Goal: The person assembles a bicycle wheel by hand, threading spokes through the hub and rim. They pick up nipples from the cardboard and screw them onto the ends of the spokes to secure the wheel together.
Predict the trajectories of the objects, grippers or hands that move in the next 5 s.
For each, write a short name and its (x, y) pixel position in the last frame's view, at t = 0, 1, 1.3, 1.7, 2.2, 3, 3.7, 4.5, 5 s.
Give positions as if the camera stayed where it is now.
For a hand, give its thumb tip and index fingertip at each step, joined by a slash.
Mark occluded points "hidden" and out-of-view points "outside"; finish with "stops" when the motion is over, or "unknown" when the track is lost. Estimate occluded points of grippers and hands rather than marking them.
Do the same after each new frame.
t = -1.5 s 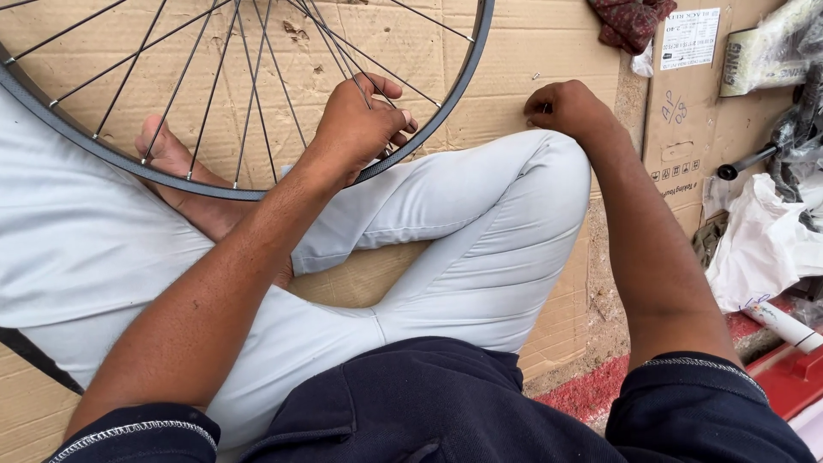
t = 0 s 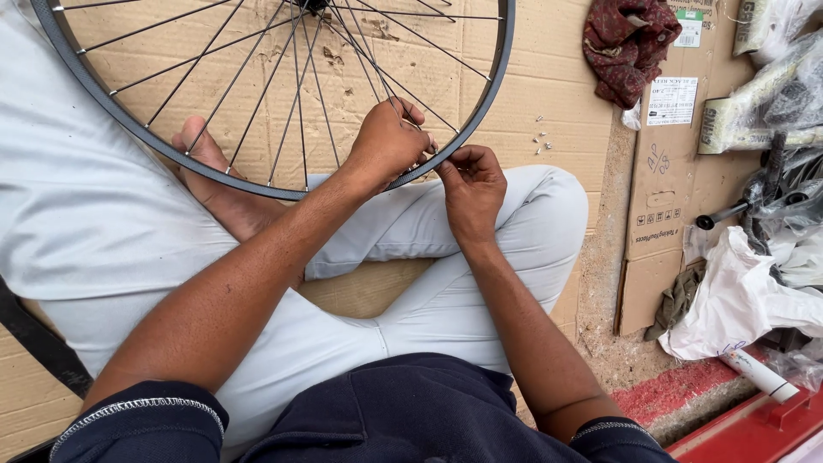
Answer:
black spoked bicycle wheel: (296, 13) outside outside outside outside outside outside outside outside
small silver spoke nipple: hidden (543, 115) hidden hidden hidden (444, 154) (434, 160) hidden hidden
left hand: (428, 138)/(421, 121) (430, 141)/(410, 119) (429, 138)/(403, 118) (438, 136)/(416, 112) (402, 117)/(364, 116) (448, 122)/(433, 96) (442, 122)/(429, 107) (425, 107)/(411, 108) (435, 119)/(426, 130)
right hand: (442, 159)/(451, 159) (542, 120)/(541, 109) (539, 121)/(538, 117) (465, 182)/(460, 164) (433, 179)/(427, 160) (452, 153)/(461, 142) (444, 154)/(452, 148) (437, 150)/(437, 142) (437, 148)/(438, 140)

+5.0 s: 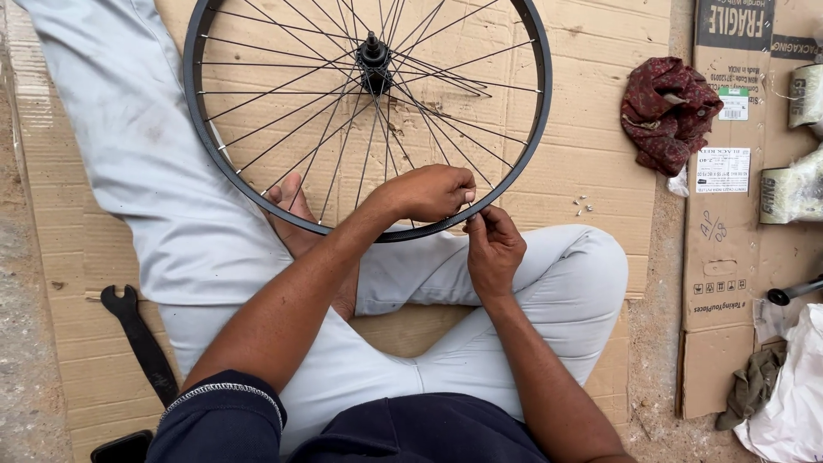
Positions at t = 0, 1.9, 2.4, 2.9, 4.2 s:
black spoked bicycle wheel: (372, 71) (372, 65) (369, 62) (371, 65) (380, 95)
right hand: (473, 216)/(474, 210) (460, 205)/(462, 202) (459, 201)/(461, 201) (461, 203)/(462, 203) (473, 196)/(475, 196)

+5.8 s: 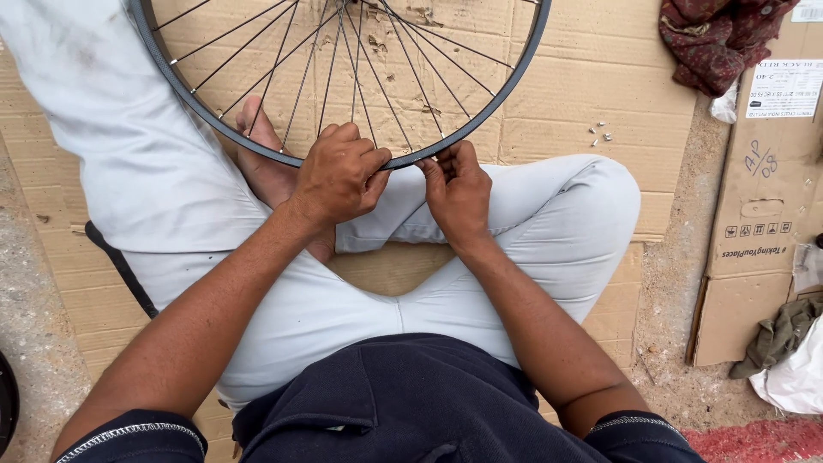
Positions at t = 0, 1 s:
black spoked bicycle wheel: (345, 13) outside
right hand: (420, 158)/(438, 160) (388, 184)/(390, 154)

